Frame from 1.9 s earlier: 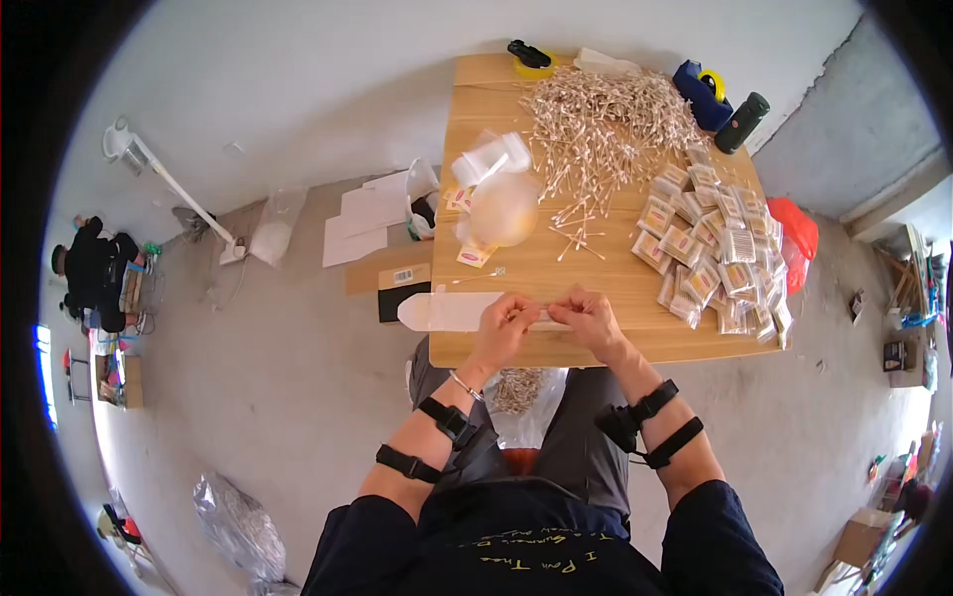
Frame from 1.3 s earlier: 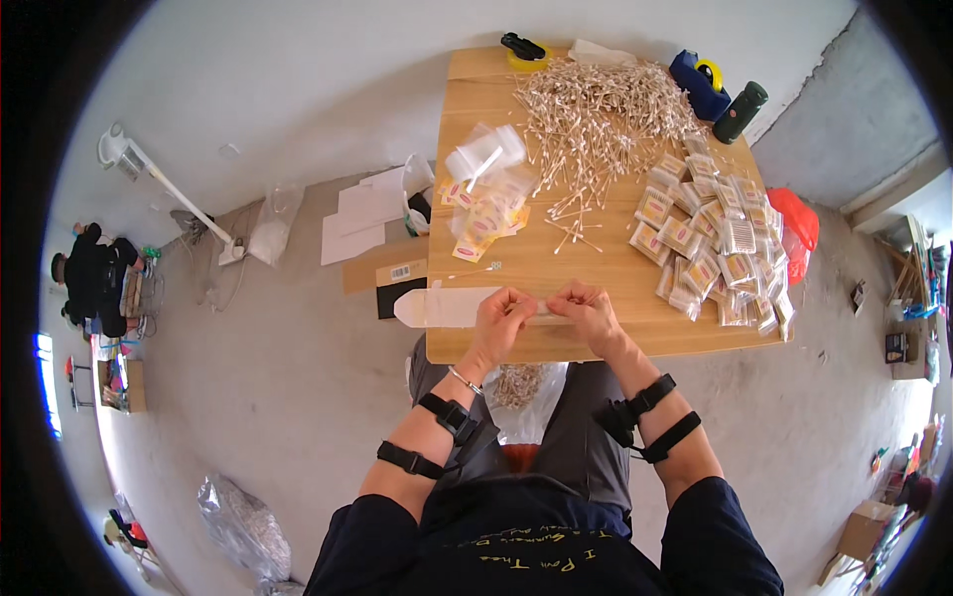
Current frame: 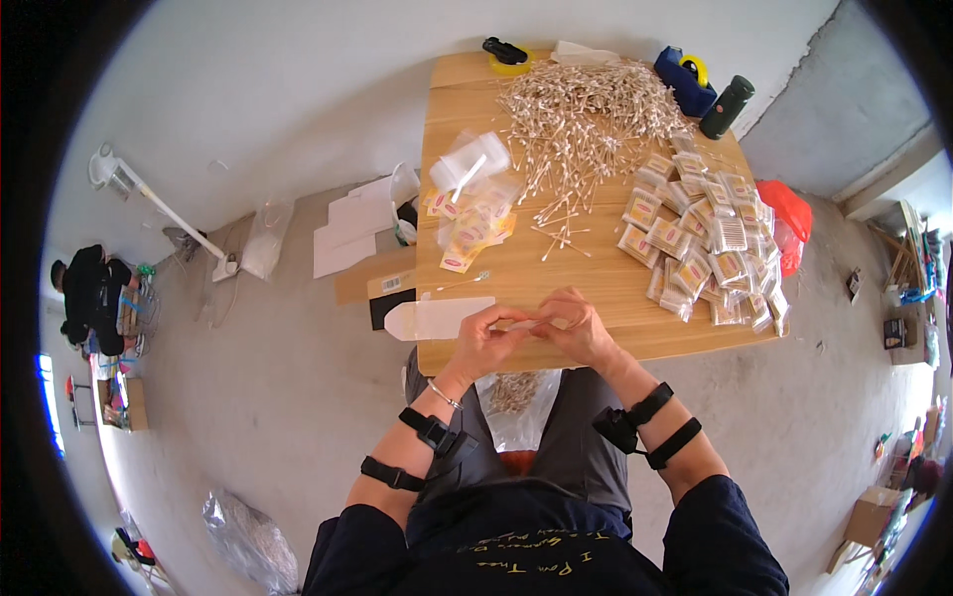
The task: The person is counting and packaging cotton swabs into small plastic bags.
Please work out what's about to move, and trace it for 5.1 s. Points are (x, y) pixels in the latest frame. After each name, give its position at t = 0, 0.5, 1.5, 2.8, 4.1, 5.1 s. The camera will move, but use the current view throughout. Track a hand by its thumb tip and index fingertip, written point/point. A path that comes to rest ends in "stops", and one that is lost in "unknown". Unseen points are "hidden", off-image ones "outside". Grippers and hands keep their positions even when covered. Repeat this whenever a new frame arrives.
small clear bag of cotton swabs: (523, 325) (526, 325) (526, 328) (525, 328) (484, 455) (505, 444)
left hand: (527, 329)/(525, 317) (521, 327)/(518, 324) (517, 322)/(518, 326) (512, 326)/(511, 314) (473, 442)/(468, 436) (498, 418)/(501, 410)
right hand: (534, 330)/(542, 318) (530, 330)/(534, 325) (535, 325)/(536, 323) (540, 326)/(537, 314) (500, 452)/(510, 445) (520, 422)/(529, 421)

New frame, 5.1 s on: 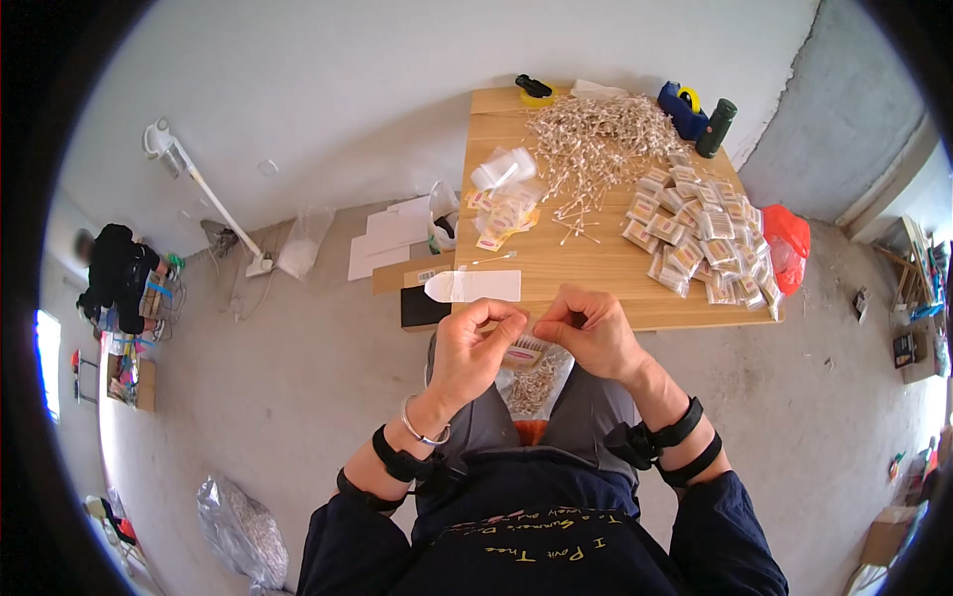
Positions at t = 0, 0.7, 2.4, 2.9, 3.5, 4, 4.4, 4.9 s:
small clear bag of cotton swabs: (524, 349) (525, 346) (550, 340) (561, 346) (566, 342) (545, 340) (532, 343) (536, 348)
left hand: (521, 319)/(523, 320) (514, 308)/(523, 315) (542, 350)/(529, 323) (556, 357)/(545, 329) (541, 335)/(540, 307) (514, 301)/(548, 306) (507, 296)/(540, 307) (522, 311)/(539, 322)
right hand: (538, 329)/(545, 330) (535, 320)/(539, 319) (548, 362)/(547, 327) (557, 365)/(558, 330) (550, 367)/(568, 327) (520, 357)/(556, 327) (518, 364)/(543, 333) (518, 358)/(544, 334)

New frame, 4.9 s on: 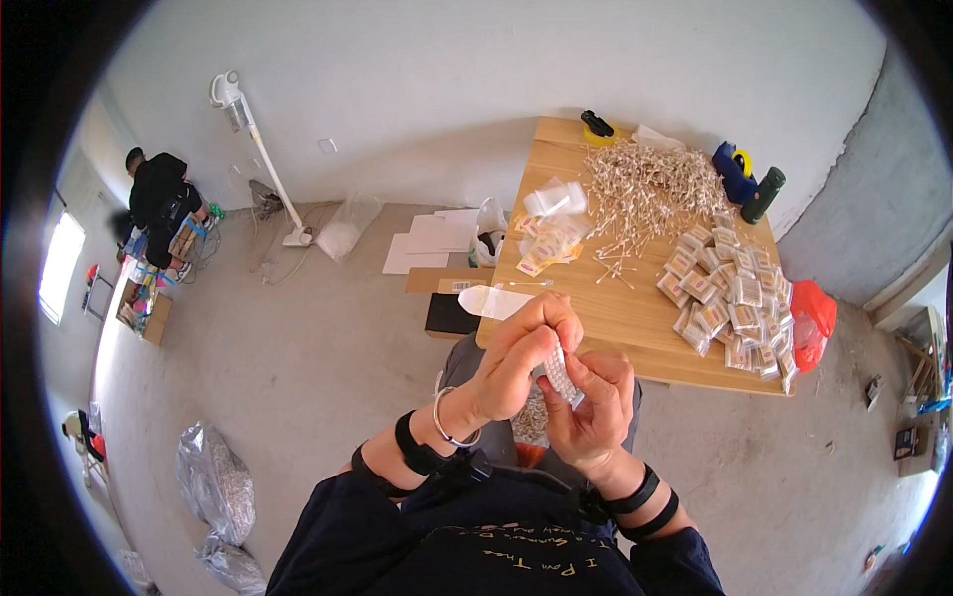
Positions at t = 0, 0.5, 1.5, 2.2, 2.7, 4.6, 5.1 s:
small clear bag of cotton swabs: (558, 371) (559, 364) (573, 354) (583, 347) (585, 346) (527, 319) (540, 323)
left hand: (554, 334)/(567, 348) (537, 326)/(564, 340) (568, 366)/(560, 338) (563, 354)/(569, 326) (568, 353)/(570, 310) (522, 309)/(507, 273) (525, 307)/(516, 281)
right hand: (539, 378)/(569, 360) (544, 375)/(573, 353) (571, 376)/(590, 336) (571, 370)/(591, 337) (570, 364)/(593, 337) (589, 334)/(575, 328) (575, 335)/(570, 335)

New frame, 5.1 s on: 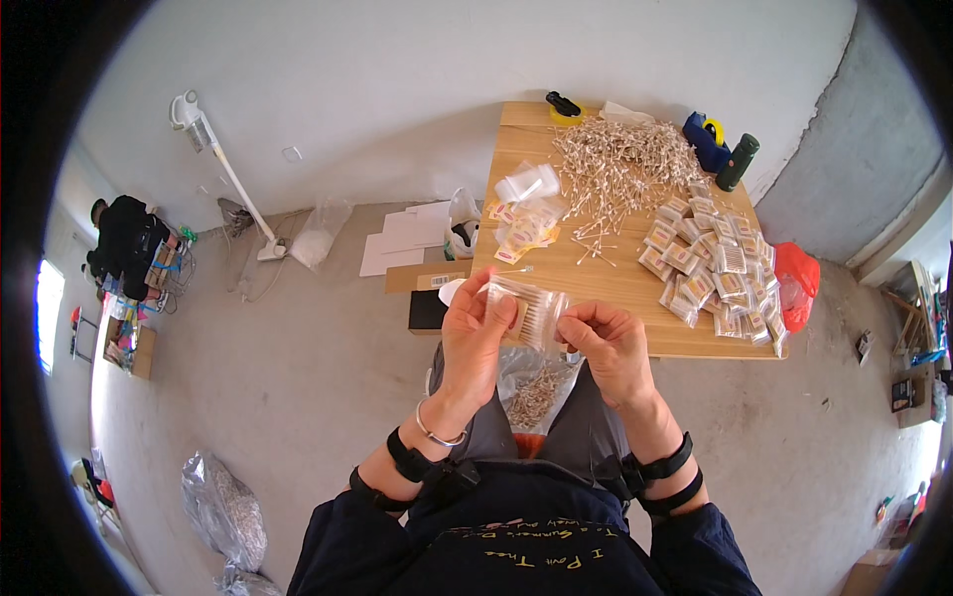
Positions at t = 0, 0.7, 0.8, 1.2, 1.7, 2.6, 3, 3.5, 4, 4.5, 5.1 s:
small clear bag of cotton swabs: (526, 313) (560, 307) (554, 305) (546, 302) (547, 312) (573, 364) (574, 373) (545, 351) (560, 366) (558, 361) (564, 353)
left hand: (509, 298)/(496, 272) (538, 329)/(535, 325) (536, 329)/(534, 325) (534, 327)/(531, 327) (554, 342)/(544, 333) (605, 372)/(595, 309) (596, 358)/(592, 321) (575, 341)/(574, 309) (584, 351)/(584, 317) (580, 360)/(568, 325) (570, 356)/(556, 343)
right hand: (564, 322)/(558, 322) (548, 336)/(551, 330) (548, 336)/(551, 330) (556, 333)/(558, 332) (567, 330)/(568, 316) (585, 347)/(565, 326) (584, 347)/(564, 335) (574, 346)/(560, 327) (583, 346)/(568, 330) (582, 345)/(572, 334) (591, 345)/(582, 333)

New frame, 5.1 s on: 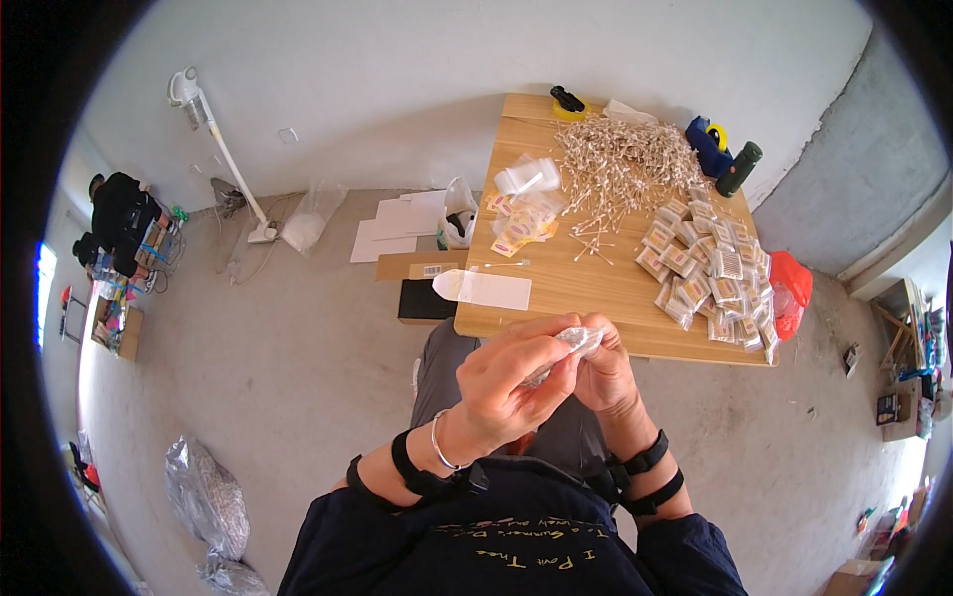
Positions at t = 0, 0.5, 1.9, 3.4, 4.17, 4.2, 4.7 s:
small clear bag of cotton swabs: (564, 352) (521, 350) (514, 333) (501, 328) (540, 357) stops
left hand: (572, 355)/(560, 342) (549, 351)/(543, 318) (513, 323)/(491, 307) (473, 297)/(460, 287) (552, 362)/(520, 371) (551, 362)/(520, 371) (544, 359)/(518, 364)
right hand: (591, 344)/(582, 332) (555, 348)/(550, 338) (556, 345)/(546, 331) (537, 339)/(534, 335) unknown

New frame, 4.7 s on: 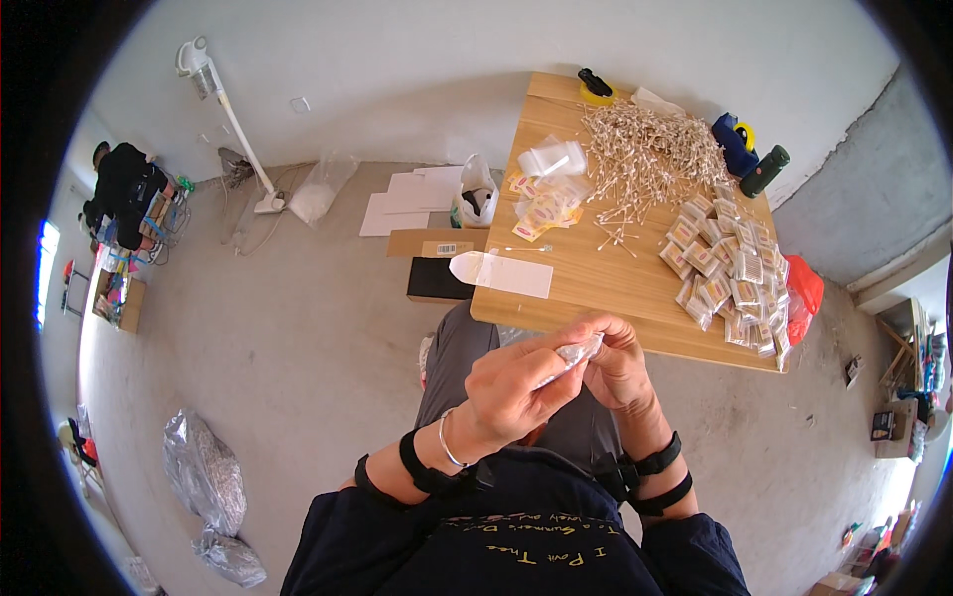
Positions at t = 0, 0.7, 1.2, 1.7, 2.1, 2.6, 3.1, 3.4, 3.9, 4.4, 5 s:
small clear bag of cotton swabs: (572, 356) (565, 353) (564, 354) (564, 360) (567, 359) (550, 335) (525, 324) (518, 318) (512, 325) (509, 325) (503, 309)
left hand: (578, 361)/(552, 365) (570, 356)/(551, 345) (570, 354)/(549, 347) (580, 361)/(548, 351) (584, 355)/(561, 353) (537, 318)/(519, 310) (506, 286)/(539, 286) (500, 283)/(523, 291) (504, 284)/(521, 292) (503, 285)/(524, 293) (483, 270)/(512, 268)
right hand: (591, 344)/(582, 330) (589, 342)/(582, 328) (590, 342)/(584, 327) (593, 342)/(581, 325) (590, 342)/(578, 324) (591, 340)/(579, 325) (553, 322)/(544, 323) (542, 303)/(534, 311) (537, 300)/(531, 296) (531, 298)/(530, 304) (541, 323)/(552, 312)

